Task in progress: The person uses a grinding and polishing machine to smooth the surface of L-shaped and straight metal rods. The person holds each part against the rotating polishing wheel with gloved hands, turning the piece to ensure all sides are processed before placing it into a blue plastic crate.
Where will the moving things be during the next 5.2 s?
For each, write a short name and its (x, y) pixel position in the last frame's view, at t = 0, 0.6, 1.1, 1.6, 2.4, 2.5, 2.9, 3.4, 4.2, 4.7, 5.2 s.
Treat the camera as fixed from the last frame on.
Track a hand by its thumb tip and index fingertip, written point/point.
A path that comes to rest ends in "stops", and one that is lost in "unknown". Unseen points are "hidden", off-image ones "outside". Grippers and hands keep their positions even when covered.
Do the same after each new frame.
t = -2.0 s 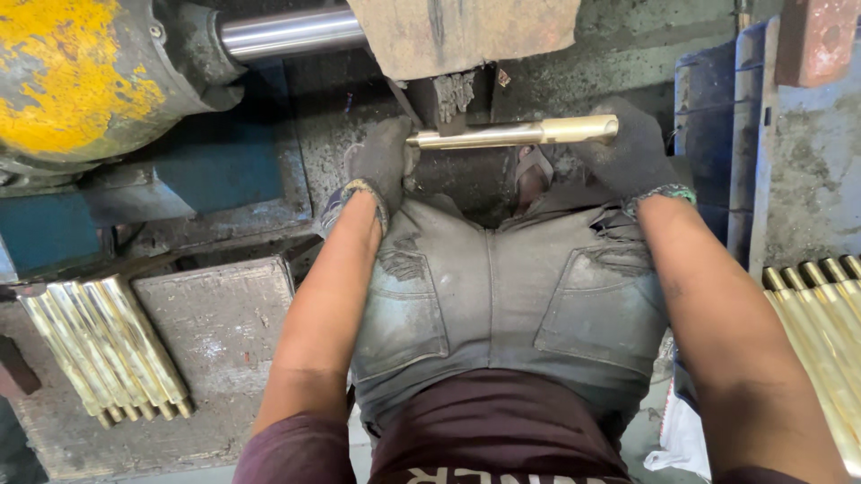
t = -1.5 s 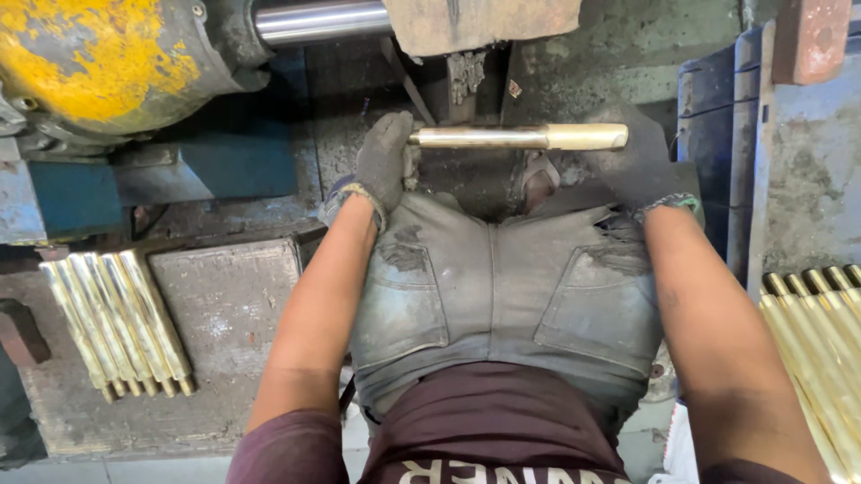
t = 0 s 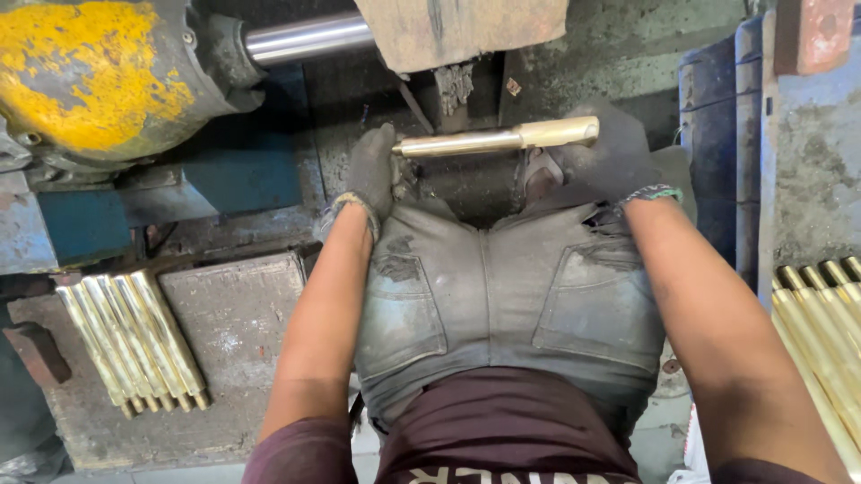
L-shaped brass rod with threaded end: (498, 138) (492, 132) (487, 141) (479, 141) (472, 145) (474, 144) (465, 140) (461, 140) (453, 139) (454, 140) (461, 226)
left hand: (388, 125)/(401, 141) (391, 123)/(404, 134) (378, 129)/(391, 143) (374, 130)/(386, 140) (364, 133)/(377, 144) (361, 135)/(374, 147) (363, 134)/(371, 140) (361, 136)/(369, 140) (351, 135)/(361, 140) (352, 135)/(363, 141) (297, 139)/(335, 134)
right hand: (554, 142)/(570, 126) (543, 144)/(553, 132) (545, 150)/(560, 125) (537, 147)/(544, 128) (533, 145)/(547, 125) (534, 141)/(547, 123) (522, 144)/(538, 124) (516, 145)/(532, 126) (511, 144)/(529, 126) (513, 149)/(532, 125) (521, 250)/(546, 239)

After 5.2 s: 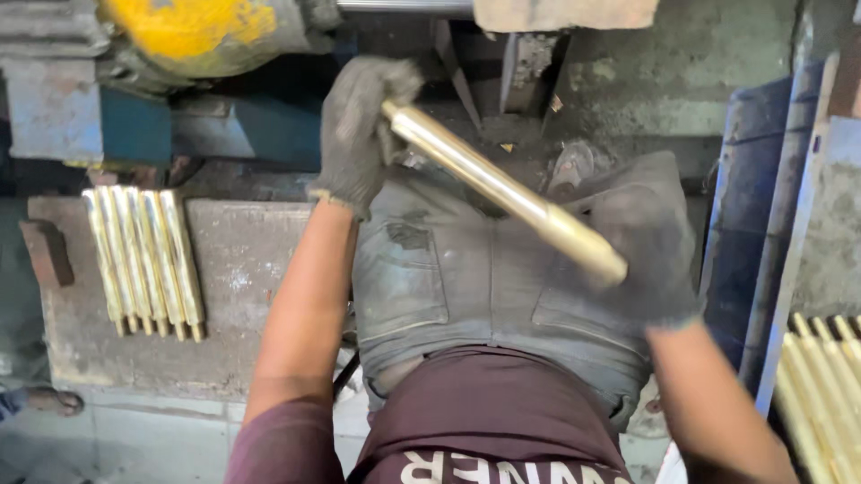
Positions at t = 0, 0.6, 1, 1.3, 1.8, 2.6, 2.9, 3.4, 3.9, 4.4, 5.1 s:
L-shaped brass rod with threaded end: (506, 192) (576, 266) (588, 259) (591, 260) (580, 250) (600, 243) (594, 243) (544, 264) (574, 184) (559, 156) (562, 159)
left hand: (372, 74)/(403, 82) (605, 66)/(650, 79) (633, 59)/(662, 69) (628, 64)/(656, 72) (621, 61)/(644, 81) (609, 68)/(633, 74) (599, 69)/(622, 72) (466, 135)/(496, 155) (495, 108)/(522, 132) (480, 117)/(504, 140) (481, 115)/(505, 138)
right hand: (555, 228)/(583, 220) (526, 355)/(553, 349) (529, 357)/(560, 332) (528, 355)/(561, 349) (542, 353)/(560, 347) (530, 358)/(559, 329) (531, 359)/(563, 337) (596, 339)/(611, 322) (593, 209)/(610, 183) (585, 171)/(585, 148) (560, 188)/(585, 170)

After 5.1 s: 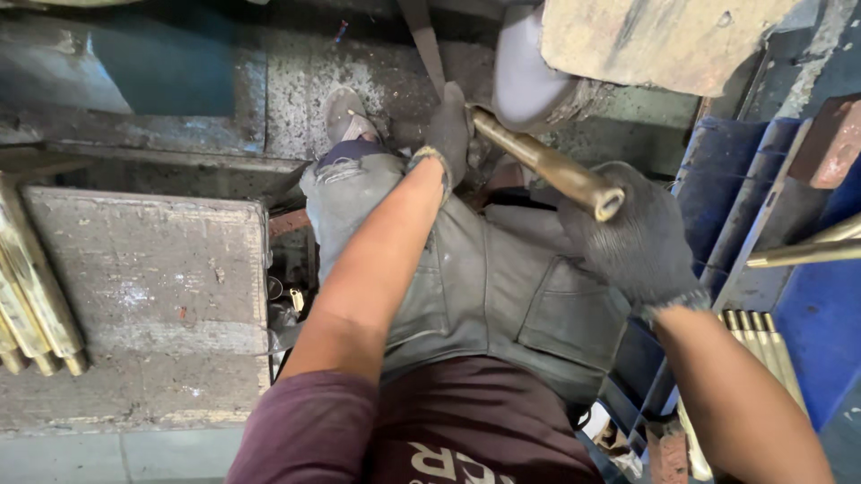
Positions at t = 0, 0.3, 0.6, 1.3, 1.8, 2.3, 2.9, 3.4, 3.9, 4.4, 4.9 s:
L-shaped brass rod with threaded end: (546, 161) (552, 168) (568, 187) (566, 202) (536, 163) (580, 185) (585, 196) (557, 164) (525, 181) (583, 310) (616, 303)
left hand: (450, 82)/(473, 115) (453, 80)/(476, 117) (469, 85)/(491, 125) (460, 87)/(472, 126) (442, 84)/(480, 112) (474, 93)/(491, 135) (475, 86)/(489, 138) (457, 91)/(475, 125) (396, 74)/(438, 103) (676, 176)/(706, 173) (727, 143)/(736, 153)
right hand: (564, 209)/(587, 189) (563, 217)/(576, 198) (574, 251)/(572, 245) (592, 271)/(583, 256) (547, 214)/(564, 197) (606, 236)/(601, 197) (616, 249)/(595, 230) (581, 174)/(591, 175) (552, 274)/(563, 252) (485, 383)/(526, 349) (488, 386)/(509, 376)

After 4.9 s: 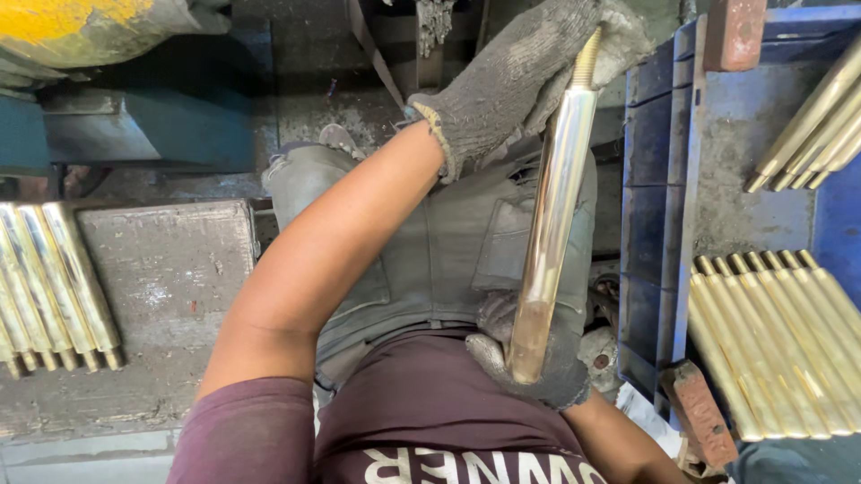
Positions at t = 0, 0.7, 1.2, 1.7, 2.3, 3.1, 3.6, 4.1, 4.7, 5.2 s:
L-shaped brass rod with threaded end: (556, 212) (543, 211) (528, 213) (517, 206) (520, 174) (529, 128) (533, 125) (491, 190) (508, 223) (497, 214)
left hand: (577, 19)/(607, 35) (558, 26)/(591, 35) (536, 30)/(577, 39) (524, 29)/(565, 44) (398, 91)/(429, 122) (417, 76)/(433, 108) (415, 77)/(428, 116) (382, 30)/(426, 64) (523, 38)/(563, 66) (499, 45)/(537, 68)
right hand: (473, 339)/(489, 323) (478, 329)/(499, 330) (486, 333)/(499, 329) (494, 341)/(508, 314) (602, 218)/(607, 193) (591, 154)/(606, 138) (573, 163)/(573, 156) (512, 287)/(540, 259) (473, 334)/(498, 334) (492, 349)/(504, 324)

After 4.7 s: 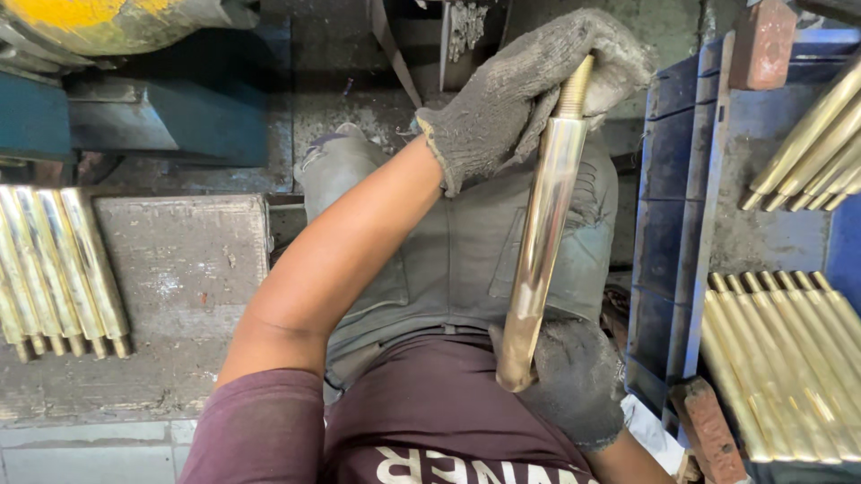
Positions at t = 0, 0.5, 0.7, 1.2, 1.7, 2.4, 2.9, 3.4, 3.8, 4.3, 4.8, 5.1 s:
L-shaped brass rod with threaded end: (545, 229) (532, 218) (520, 221) (526, 131) (506, 110) (511, 107) (498, 113) (488, 116) (481, 112) (466, 111) (453, 114) (444, 109)
left hand: (578, 38)/(618, 68) (548, 44)/(586, 68) (529, 47)/(566, 75) (401, 81)/(424, 97) (403, 75)/(414, 94) (404, 74)/(414, 99) (397, 85)/(408, 100) (384, 81)/(399, 97) (380, 83)/(394, 96) (355, 85)/(365, 93) (348, 86)/(358, 98) (336, 79)/(347, 92)
right hand: (499, 339)/(526, 341) (516, 355)/(530, 330) (512, 351)/(530, 335) (594, 117)/(603, 124) (558, 132)/(567, 123) (572, 101)/(574, 96) (549, 124)/(551, 127) (536, 124)/(550, 118) (534, 129)/(531, 130) (522, 124)/(532, 105) (505, 124)/(514, 114) (505, 104)/(513, 90)

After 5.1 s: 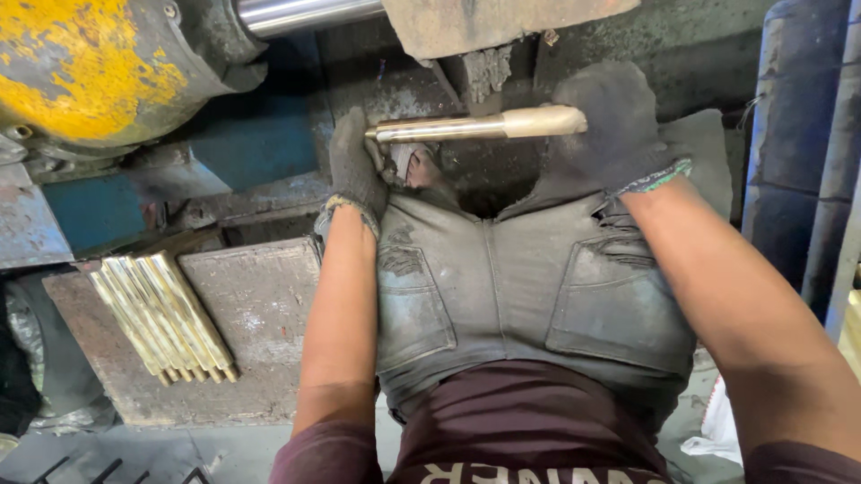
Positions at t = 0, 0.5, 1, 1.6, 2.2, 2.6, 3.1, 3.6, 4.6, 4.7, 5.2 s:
L-shaped brass rod with threaded end: (478, 126) (477, 122) (474, 213) (567, 322) (586, 352) (583, 330) (586, 310) (542, 256) (527, 115) (521, 126) (593, 290)
left hand: (355, 112)/(370, 122) (356, 110)/(364, 116) (291, 130)/(331, 112) (552, 67)/(594, 86) (602, 141)/(658, 135) (589, 99)/(629, 87) (605, 79)/(629, 97) (363, 164)/(388, 148) (389, 99)/(417, 109) (369, 102)/(399, 106) (587, 32)/(612, 57)
right hand: (552, 110)/(559, 96) (536, 134)/(557, 120) (552, 274)/(583, 242) (530, 415)/(558, 424) (526, 417)/(550, 418) (527, 413)/(554, 421) (527, 401)/(552, 396) (638, 288)/(660, 292) (595, 130)/(602, 109) (601, 143)/(622, 125) (549, 415)/(575, 410)

